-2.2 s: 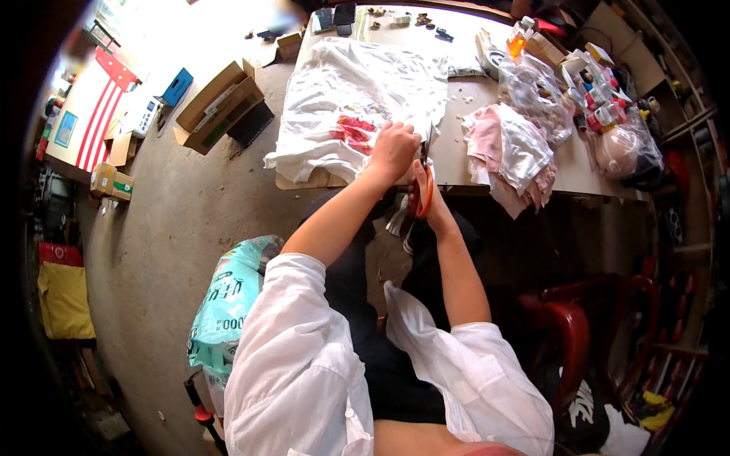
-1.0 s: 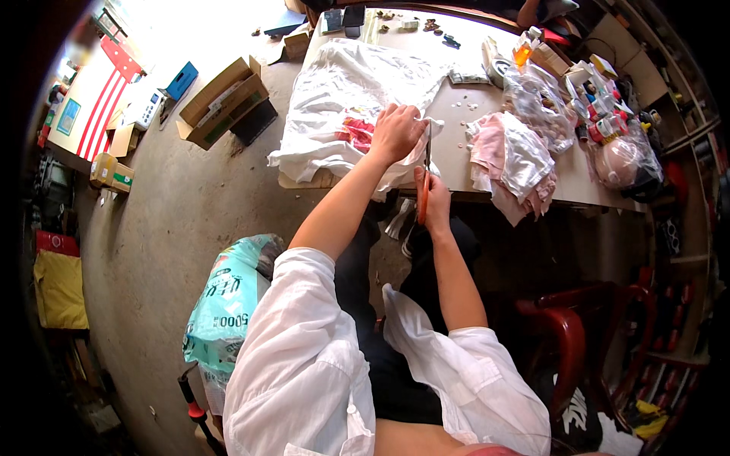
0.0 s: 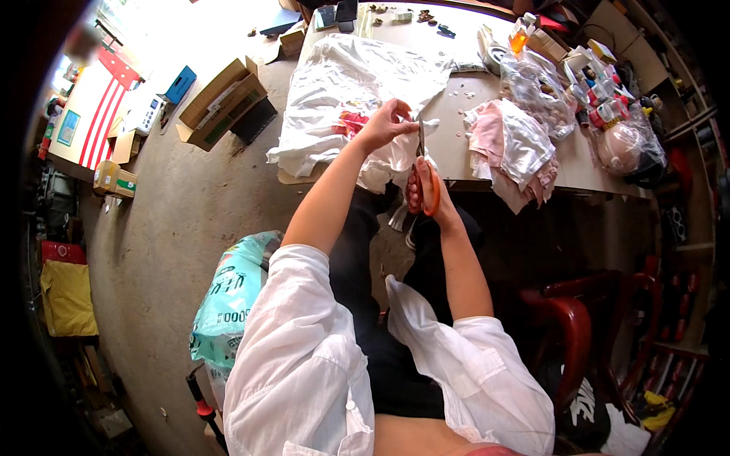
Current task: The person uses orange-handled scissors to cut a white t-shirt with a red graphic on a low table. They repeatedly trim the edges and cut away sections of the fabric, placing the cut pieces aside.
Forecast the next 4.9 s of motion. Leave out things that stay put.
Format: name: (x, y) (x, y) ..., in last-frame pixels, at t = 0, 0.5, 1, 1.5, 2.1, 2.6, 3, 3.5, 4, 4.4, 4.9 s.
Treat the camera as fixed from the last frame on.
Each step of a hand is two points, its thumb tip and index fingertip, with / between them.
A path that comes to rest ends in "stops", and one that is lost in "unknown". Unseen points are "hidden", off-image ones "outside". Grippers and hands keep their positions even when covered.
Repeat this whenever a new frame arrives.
orange-handled scissors: (423, 169) (426, 170) (426, 174) (449, 167) (453, 164) (455, 165) (453, 163) (440, 160) (427, 161) (437, 167) (423, 175)
white t-shirt with red graphic: (358, 103) (361, 102) (362, 104) (364, 107) (364, 103) (361, 105) (375, 109) (367, 108) stops
left hand: (416, 124)/(413, 109) (430, 121)/(418, 145) (428, 125)/(415, 145) (439, 148)/(417, 159) (396, 147)/(392, 140) (389, 169)/(386, 156) (366, 78)/(369, 81) (328, 104)/(327, 111) (401, 84)/(398, 78) (414, 138)/(417, 128) (414, 133)/(415, 130)
right hand: (420, 157)/(411, 183) (449, 150)/(416, 175) (432, 154)/(419, 181) (468, 149)/(444, 170) (469, 145)/(444, 162) (470, 145)/(447, 162) (467, 143)/(451, 159) (448, 142)/(434, 164) (431, 146)/(419, 171) (450, 151)/(422, 172) (435, 156)/(410, 179)

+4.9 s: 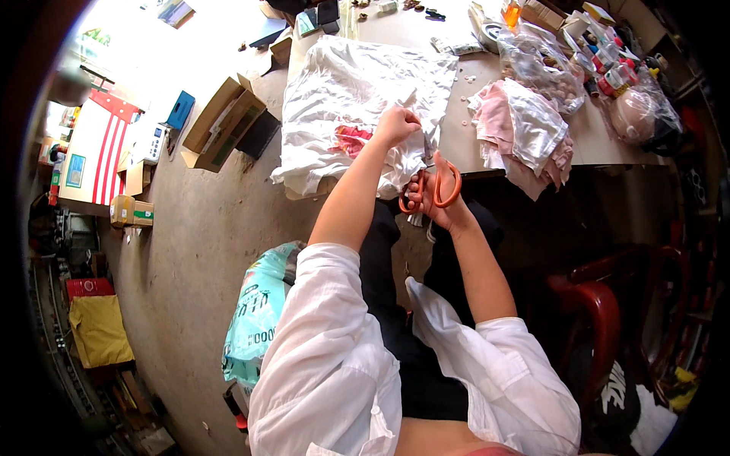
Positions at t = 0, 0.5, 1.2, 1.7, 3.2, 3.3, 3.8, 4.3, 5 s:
orange-handled scissors: (431, 173) (431, 174) (430, 167) (427, 167) (442, 152) (442, 157) (445, 152) (450, 162) (443, 163)
left hand: (418, 128)/(419, 124) (418, 126)/(417, 124) (417, 124)/(415, 122) (420, 123)/(422, 117) (430, 135)/(430, 136) (431, 134)/(432, 135) (424, 129)/(426, 128) (421, 129)/(424, 120) (425, 114)/(425, 116)
right hand: (441, 152)/(418, 180) (444, 150)/(422, 179) (442, 146)/(414, 173) (447, 146)/(404, 165) (448, 140)/(428, 153) (451, 138)/(435, 159) (471, 141)/(431, 160) (466, 142)/(443, 169) (463, 144)/(432, 171)

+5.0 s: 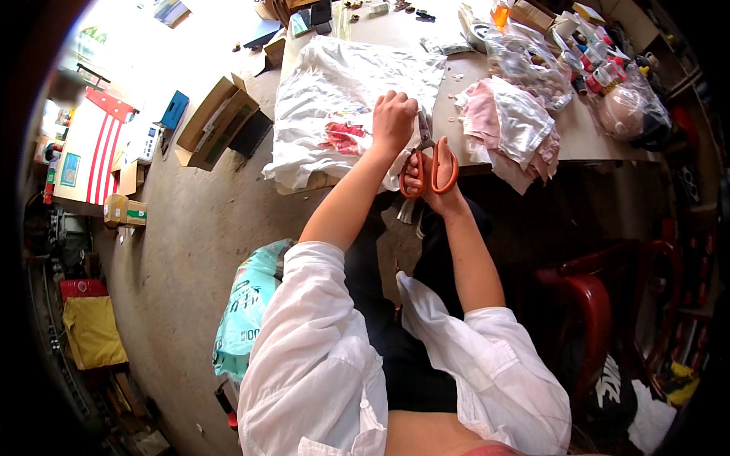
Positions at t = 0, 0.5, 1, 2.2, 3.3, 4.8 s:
orange-handled scissors: (429, 157) (427, 155) (432, 150) (448, 152) (420, 163) (416, 186)
left hand: (412, 110)/(412, 112) (408, 114)/(408, 110) (425, 136)/(420, 130) (342, 100)/(325, 99) (409, 120)/(407, 119) (412, 125)/(414, 130)
right hand: (448, 138)/(418, 165) (448, 136)/(413, 161) (450, 135)/(419, 157) (458, 131)/(440, 152) (431, 141)/(409, 172) (421, 172)/(407, 196)

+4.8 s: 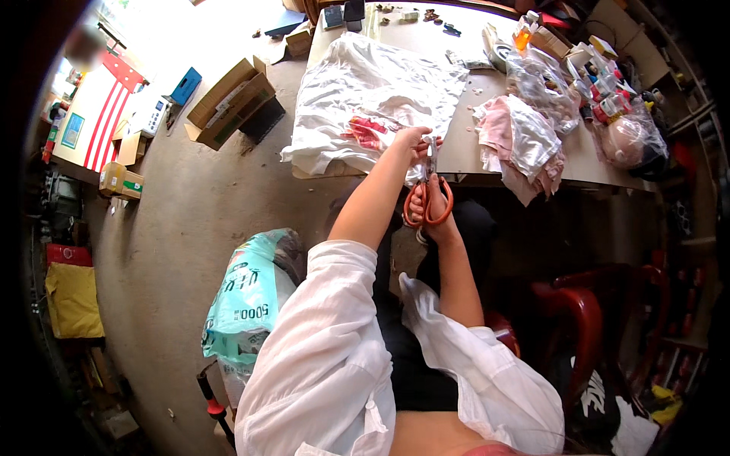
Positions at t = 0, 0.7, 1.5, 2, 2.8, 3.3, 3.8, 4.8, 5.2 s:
left hand: (429, 130)/(429, 135) (430, 146)/(429, 149) (425, 152)/(425, 156) (424, 147)/(423, 151) (429, 163)/(428, 169) (425, 156)/(424, 163) (426, 156)/(425, 166) (428, 162)/(426, 175) (423, 159)/(424, 168)
right hand: (436, 174)/(420, 195) (449, 172)/(417, 190) (465, 167)/(424, 184) (455, 168)/(431, 191) (462, 169)/(430, 190) (467, 169)/(420, 184) (449, 171)/(429, 193) stops

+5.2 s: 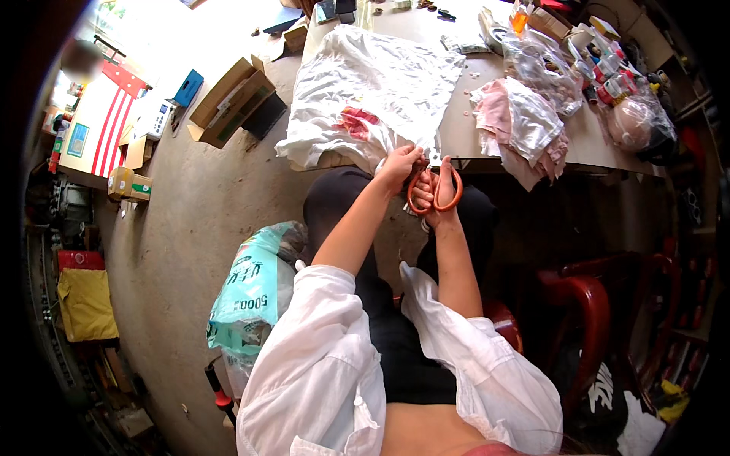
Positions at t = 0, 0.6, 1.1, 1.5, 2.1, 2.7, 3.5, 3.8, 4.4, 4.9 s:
left hand: (420, 146)/(423, 155) (407, 136)/(416, 150) (421, 152)/(414, 164) (411, 145)/(416, 151) (416, 156)/(417, 169) (401, 169)/(410, 173) (422, 149)/(420, 148) (421, 147)/(419, 142) (424, 152)/(422, 149) (424, 160)/(424, 159)
right hand: (452, 157)/(427, 180) (454, 159)/(420, 181) (457, 158)/(409, 175) (448, 161)/(411, 183) (457, 159)/(419, 175) (456, 158)/(423, 179) (449, 171)/(417, 191) (449, 170)/(415, 188) (451, 169)/(416, 188) (457, 168)/(420, 185)

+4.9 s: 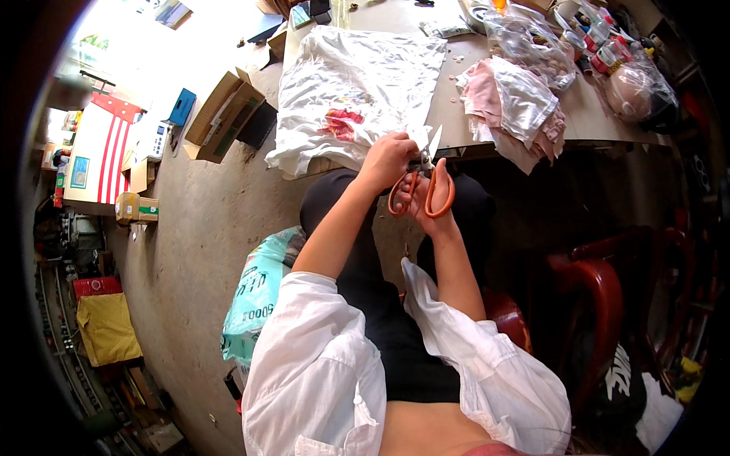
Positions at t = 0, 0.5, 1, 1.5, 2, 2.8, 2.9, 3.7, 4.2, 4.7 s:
orange-handled scissors: (424, 174) (429, 178) (430, 170) (420, 178) (429, 175) (443, 170) (449, 170) (410, 147) (438, 136) (423, 136)
white t-shirt with red graphic: (355, 98) (351, 98) (350, 97) (351, 97) (352, 97) (350, 96) (348, 97) (375, 93) (380, 88) (369, 91)
cut piece of white fabric: hidden hidden hidden hidden hidden hidden (410, 162) (362, 75) (527, 100) (527, 101)
left hand: (413, 154)/(412, 153) (411, 167)/(411, 164) (411, 144)/(407, 137) (411, 145)/(410, 138) (416, 149)/(416, 147) (418, 169)/(417, 165) (415, 175)/(413, 171) (359, 54)/(371, 47) (528, 154)/(528, 131) (509, 152)/(510, 145)
right hand: (447, 159)/(410, 181) (450, 157)/(423, 182) (447, 155)/(413, 176) (440, 164)/(403, 183) (452, 162)/(414, 179) (462, 156)/(432, 180) (470, 152)/(443, 175) (400, 122)/(401, 140) (418, 117)/(420, 137) (417, 121)/(422, 129)

